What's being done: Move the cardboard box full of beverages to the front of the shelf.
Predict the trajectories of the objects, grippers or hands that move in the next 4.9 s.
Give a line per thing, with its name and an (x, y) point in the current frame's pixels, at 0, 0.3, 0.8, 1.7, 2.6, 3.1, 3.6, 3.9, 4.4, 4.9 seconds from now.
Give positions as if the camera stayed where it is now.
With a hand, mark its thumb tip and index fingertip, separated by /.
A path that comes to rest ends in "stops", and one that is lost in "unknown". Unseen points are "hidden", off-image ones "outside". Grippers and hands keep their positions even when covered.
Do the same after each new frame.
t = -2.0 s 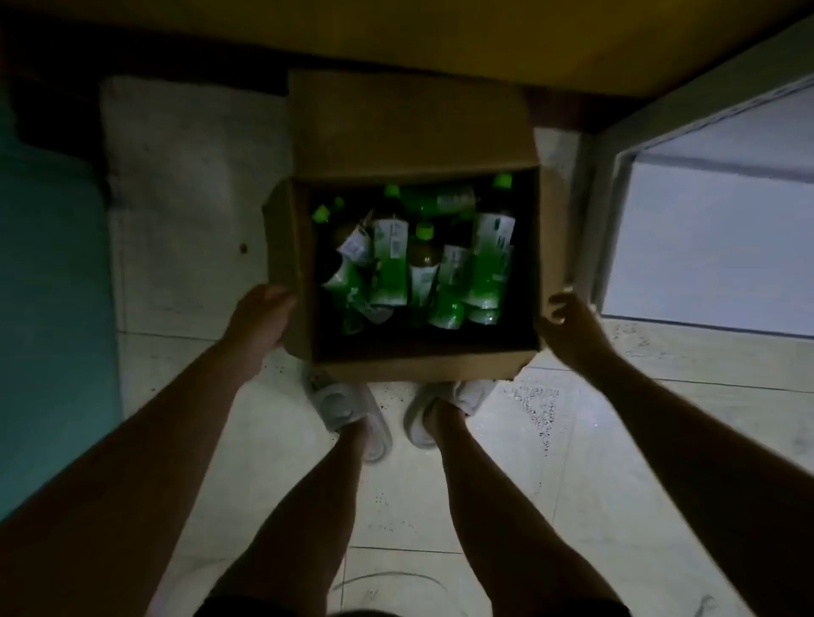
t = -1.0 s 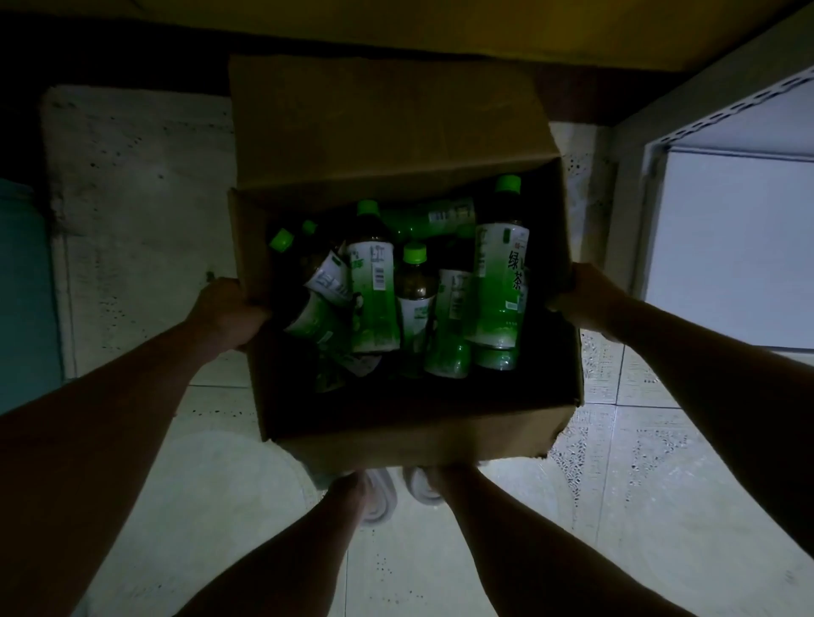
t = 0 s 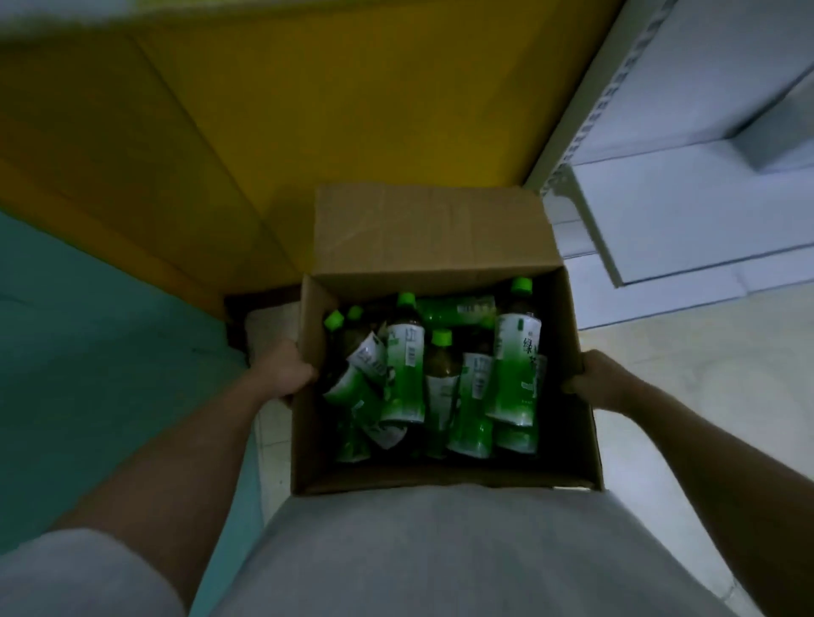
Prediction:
open cardboard box: (443, 375) (486, 418) (674, 511) outside outside outside outside outside outside outside
left hand: (313, 373)/(311, 371) (358, 378)/(357, 369) (551, 411)/(541, 394) outside outside outside outside outside outside outside
right hand: (565, 387)/(564, 387) (617, 476)/(611, 469) outside outside outside outside outside outside outside outside

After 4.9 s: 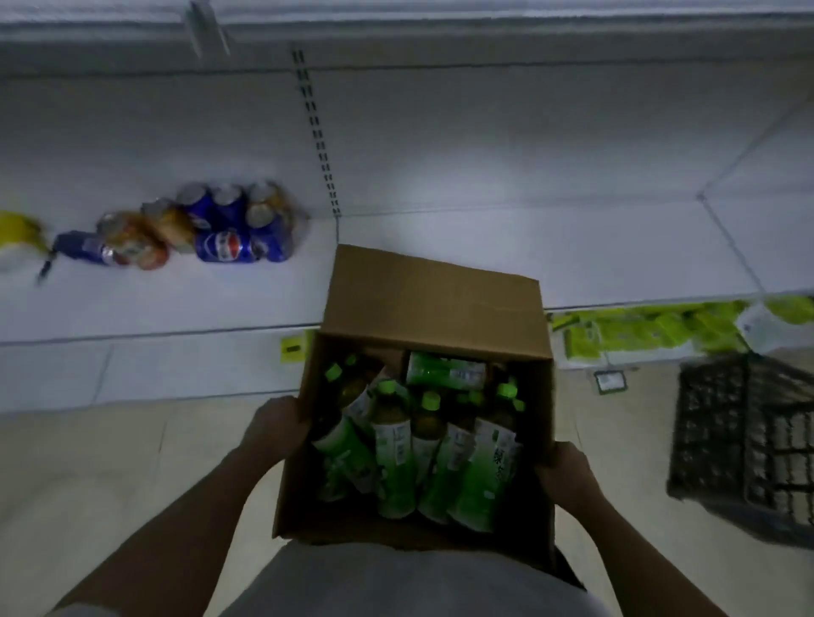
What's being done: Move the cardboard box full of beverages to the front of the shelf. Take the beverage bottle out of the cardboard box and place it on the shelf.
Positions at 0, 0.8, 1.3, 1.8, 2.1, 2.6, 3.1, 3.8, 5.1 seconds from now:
open cardboard box: (424, 439) (468, 474) (449, 448) (438, 431) (441, 439) stops
green tea bottle: (393, 452) (393, 452) (393, 452) (393, 452) (393, 452) (393, 452) (393, 452) (393, 452) (419, 441)
green tea bottle: (487, 461) (487, 461) (487, 461) (487, 461) (487, 461) (487, 461) (487, 461) (487, 461) (450, 414)
left hand: (313, 412)/(300, 424) (384, 471)/(381, 479) unknown
right hand: (538, 468)/(540, 474) (563, 468)/(570, 473) unknown

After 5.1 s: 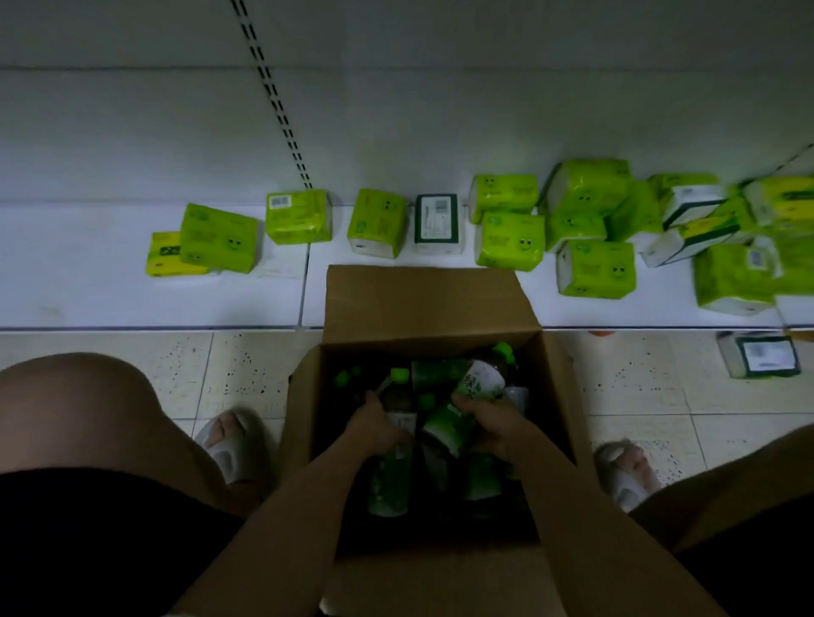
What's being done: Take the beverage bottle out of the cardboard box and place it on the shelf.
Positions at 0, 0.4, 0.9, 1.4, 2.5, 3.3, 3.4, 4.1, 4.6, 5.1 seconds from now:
green tea bottle: (394, 445) (372, 395) (193, 119) hidden outside outside outside outside outside outside
green tea bottle: (468, 399) (480, 386) (519, 63) hidden outside outside outside outside outside outside
left hand: (420, 439)/(377, 392) (402, 401)/(358, 350) (263, 208)/outside unknown
right hand: (448, 398)/(454, 401) (460, 424)/(482, 381) (409, 258)/(536, 8) unknown

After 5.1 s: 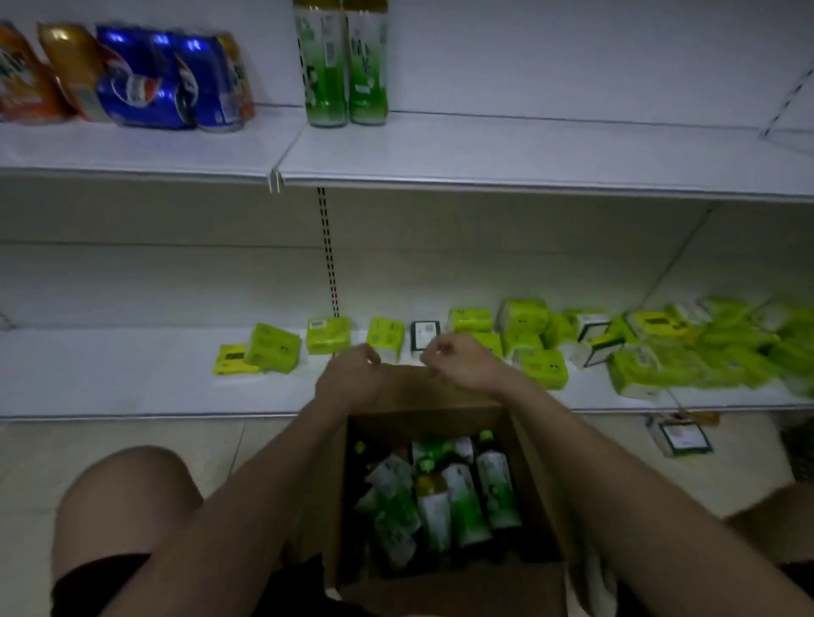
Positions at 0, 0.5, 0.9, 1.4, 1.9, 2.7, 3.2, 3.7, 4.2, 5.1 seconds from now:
green tea bottle: (392, 534) (392, 534) (385, 522) (386, 522) (389, 518) (381, 526) (392, 404) (391, 356) (360, 218) (367, 58)
green tea bottle: (434, 509) (434, 509) (433, 497) (424, 501) (416, 508) (433, 498) (434, 411) (461, 377) (473, 270) (478, 63)
left hand: (389, 365)/(380, 368) (396, 518)/(381, 521) (395, 500)/(368, 505) (397, 496)/(362, 505) (397, 483)/(365, 486) (421, 530)/(395, 524) (387, 401)/(386, 403) (403, 397)/(415, 367) (382, 236)/(380, 231) (403, 90)/(349, 39)
right hand: (422, 357)/(427, 371) (455, 482)/(454, 485) (420, 472)/(433, 455) (410, 495)/(417, 469) (399, 520)/(415, 483) (416, 514)/(428, 482) (431, 389)/(445, 376) (477, 335)/(435, 354) (462, 235)/(452, 230) (455, 28)/(483, 2)

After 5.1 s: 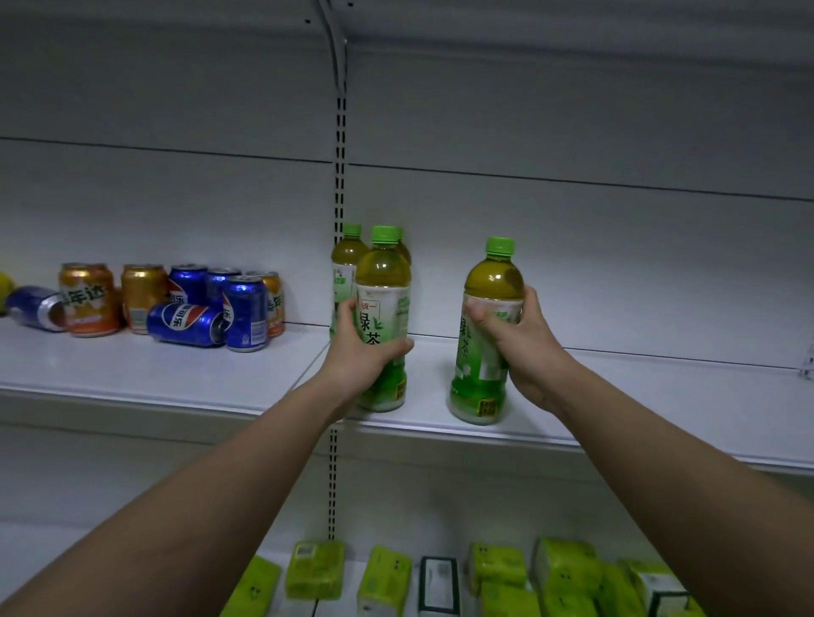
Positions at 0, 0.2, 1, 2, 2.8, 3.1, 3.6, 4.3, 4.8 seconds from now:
green tea bottle: (382, 319) (381, 319) (414, 297) (430, 290) (435, 285) (467, 272) stops
green tea bottle: (487, 331) (488, 331) (454, 307) (464, 294) (466, 292) (473, 288) stops
left hand: (415, 343)/(369, 297) (415, 353)/(377, 311) (427, 349)/(392, 328) (419, 341)/(407, 313) (425, 339)/(426, 316) (404, 382)/(409, 365) outside outside outside
right hand: (464, 303)/(490, 279) (465, 321)/(487, 299) (437, 333)/(455, 319) (446, 336)/(466, 318) (459, 337)/(475, 326) (487, 369)/(481, 368) outside outside outside

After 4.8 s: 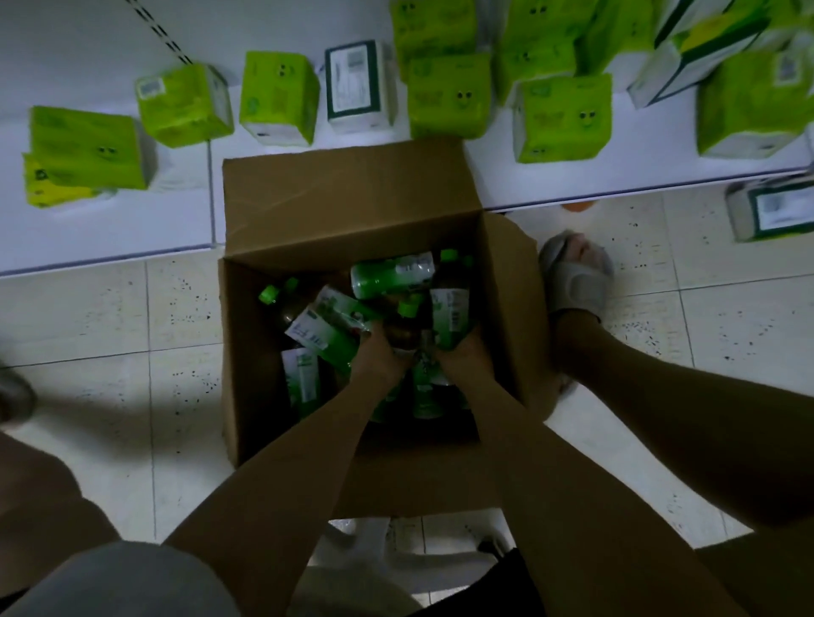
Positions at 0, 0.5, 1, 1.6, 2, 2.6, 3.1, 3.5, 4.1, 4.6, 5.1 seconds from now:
green tea bottle: (397, 350) (386, 360) (287, 325) hidden hidden hidden hidden hidden hidden hidden hidden
green tea bottle: (450, 312) (449, 318) (403, 297) hidden hidden hidden hidden hidden hidden hidden hidden
left hand: (419, 351)/(389, 323) (396, 374)/(369, 327) (287, 341)/(253, 277) unknown
right hand: (422, 331)/(466, 315) (427, 347)/(455, 321) (387, 338)/(406, 311) unknown

